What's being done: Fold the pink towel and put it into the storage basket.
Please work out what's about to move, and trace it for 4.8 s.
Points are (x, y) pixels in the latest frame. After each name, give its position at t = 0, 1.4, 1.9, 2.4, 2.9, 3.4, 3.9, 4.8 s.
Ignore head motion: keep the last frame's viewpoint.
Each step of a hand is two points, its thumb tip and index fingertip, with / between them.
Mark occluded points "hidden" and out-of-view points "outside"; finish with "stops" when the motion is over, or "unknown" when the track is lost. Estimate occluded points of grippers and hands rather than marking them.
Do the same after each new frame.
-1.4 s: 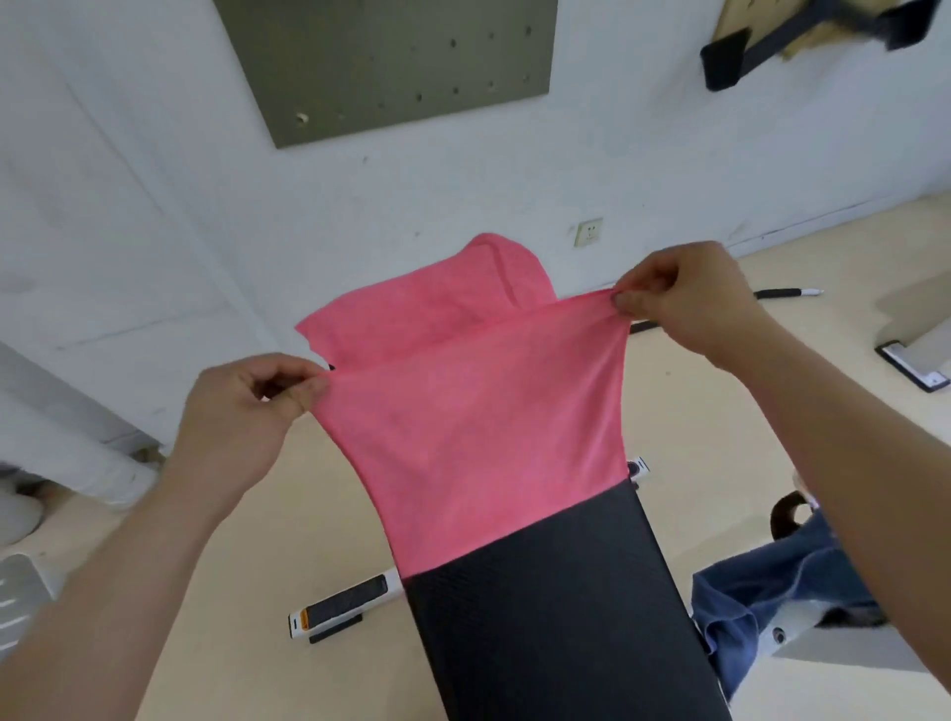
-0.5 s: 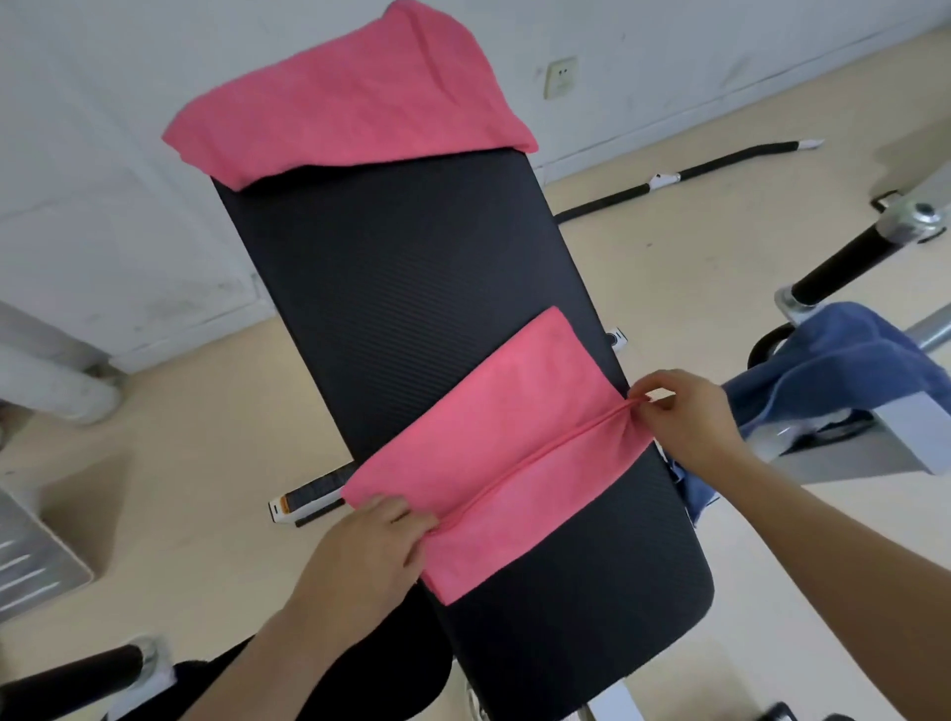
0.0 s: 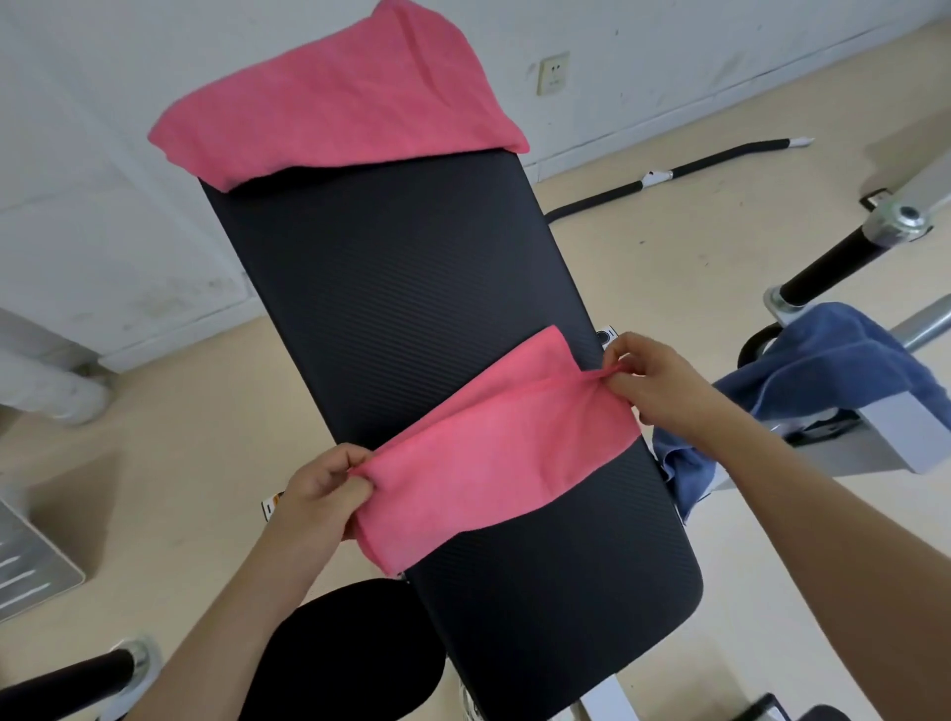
pink towel: (498, 453) (461, 467) (487, 428) (471, 426) (469, 425) (446, 392) (428, 366) (428, 370)
left hand: (380, 492)/(391, 490) (318, 463)/(334, 436) (465, 290)/(486, 244) (403, 353)/(400, 304) (403, 350)/(371, 353) (391, 278)/(360, 292) (480, 551)/(475, 496) (518, 505)/(514, 489)
right hand: (620, 383)/(605, 377) (593, 412)/(606, 410) (488, 323)/(487, 301) (478, 308)/(472, 300) (478, 307)/(478, 308) (466, 261)/(474, 252) (512, 374)/(480, 352) (526, 460)/(520, 455)

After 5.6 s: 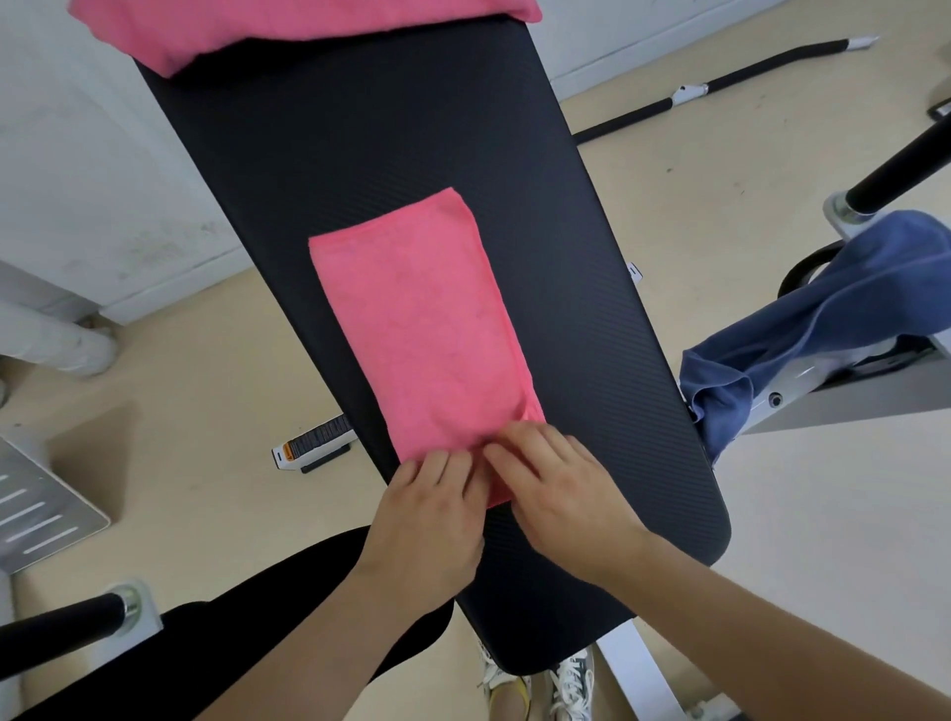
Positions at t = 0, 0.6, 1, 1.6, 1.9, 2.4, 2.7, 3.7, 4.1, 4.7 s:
pink towel: (431, 339) (454, 385) (452, 370) (451, 346) (447, 346) (436, 341) (438, 331) (462, 425) (456, 426) (446, 444)
left hand: (467, 528)/(480, 466) (474, 525)/(460, 525) (447, 472)/(443, 478) (402, 280)/(390, 292) (400, 286)/(377, 298) (386, 275)/(367, 268) (440, 424)/(436, 353) (442, 457)/(433, 431) (434, 428)/(417, 418) (439, 450)/(404, 433)
right hand: (525, 478)/(497, 443) (521, 499)/(518, 491) (528, 425)/(524, 431) (476, 276)/(491, 277) (476, 267)/(504, 270) (455, 372)/(468, 297) (469, 365)/(461, 290) (512, 412)/(496, 406) (472, 399)/(482, 365) (489, 432)/(478, 397)

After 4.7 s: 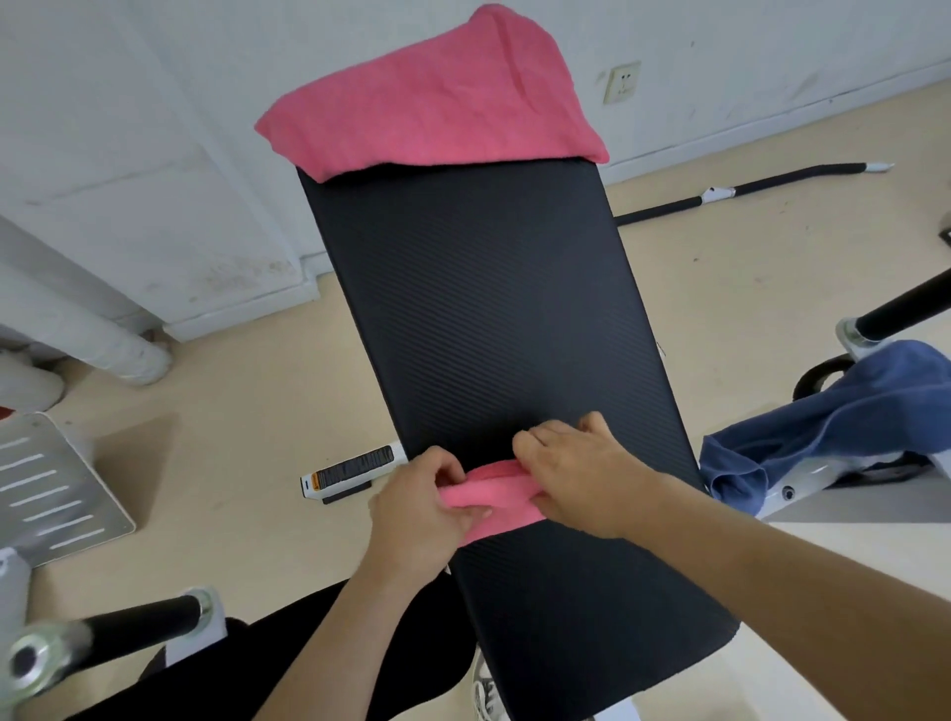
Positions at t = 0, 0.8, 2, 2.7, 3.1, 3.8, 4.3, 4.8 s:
pink towel: (498, 498) hidden hidden hidden hidden hidden hidden outside

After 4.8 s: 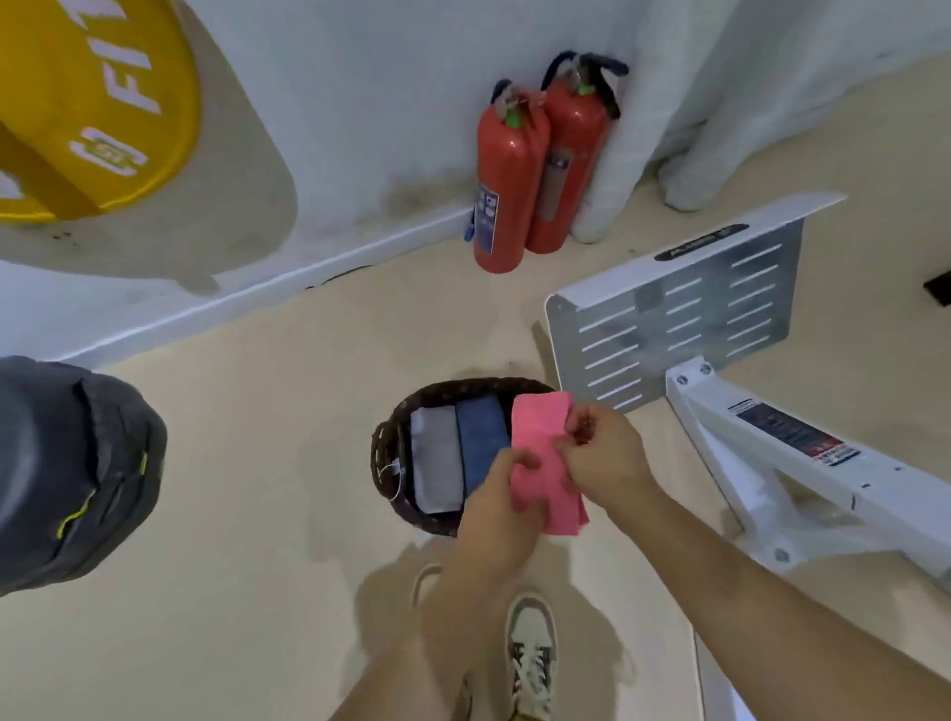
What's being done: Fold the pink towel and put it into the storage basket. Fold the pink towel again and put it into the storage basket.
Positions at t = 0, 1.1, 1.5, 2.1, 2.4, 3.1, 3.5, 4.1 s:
pink towel: (545, 461) (517, 420) (524, 440) (525, 435) (525, 435) (525, 435) (525, 435) hidden
left hand: (534, 509)/(546, 474) (533, 466)/(524, 416) (508, 455)/(505, 419) (512, 521)/(541, 500) unknown
right hand: (569, 451)/(566, 436) (529, 430)/(525, 397) (533, 440)/(526, 410) (698, 494)/(667, 456) unknown

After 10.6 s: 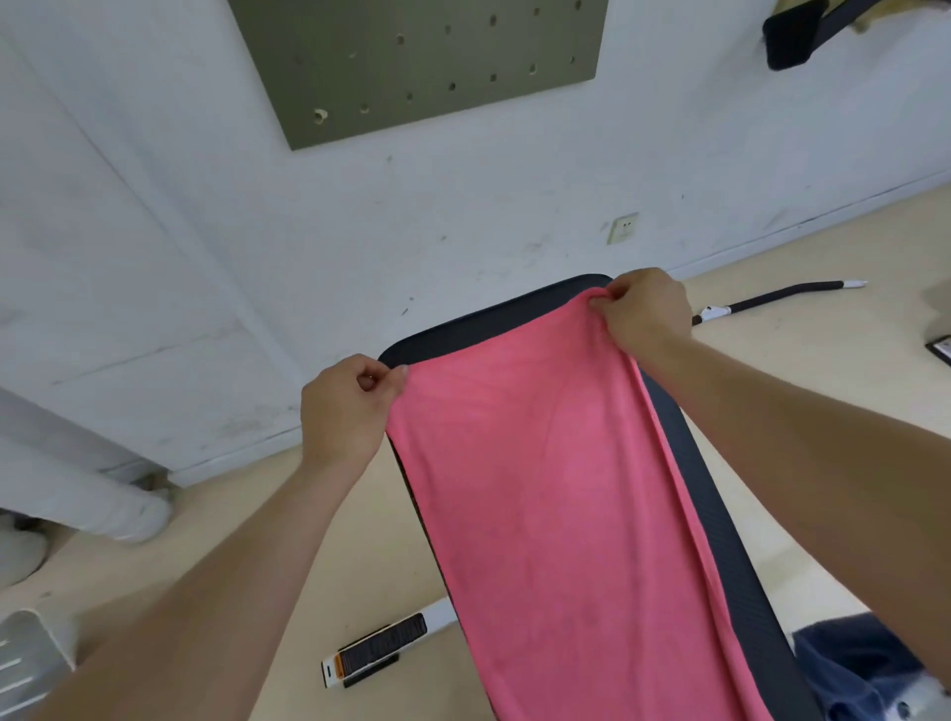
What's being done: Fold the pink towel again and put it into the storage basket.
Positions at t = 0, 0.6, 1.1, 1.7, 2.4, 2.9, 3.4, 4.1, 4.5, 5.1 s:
pink towel: (557, 520) (574, 516) (579, 512) (557, 490) (583, 517) (588, 547) (589, 571) (585, 577) (591, 571) (600, 549)
left hand: (400, 363)/(394, 380) (478, 450)/(454, 373) (525, 537)/(518, 485) outside outside outside outside outside outside (471, 559)/(483, 552)
right hand: (601, 295)/(598, 310) (555, 371)/(573, 311) (686, 547)/(685, 479) outside/(792, 716) outside/(807, 709) outside outside outside outside (736, 454)/(724, 461)

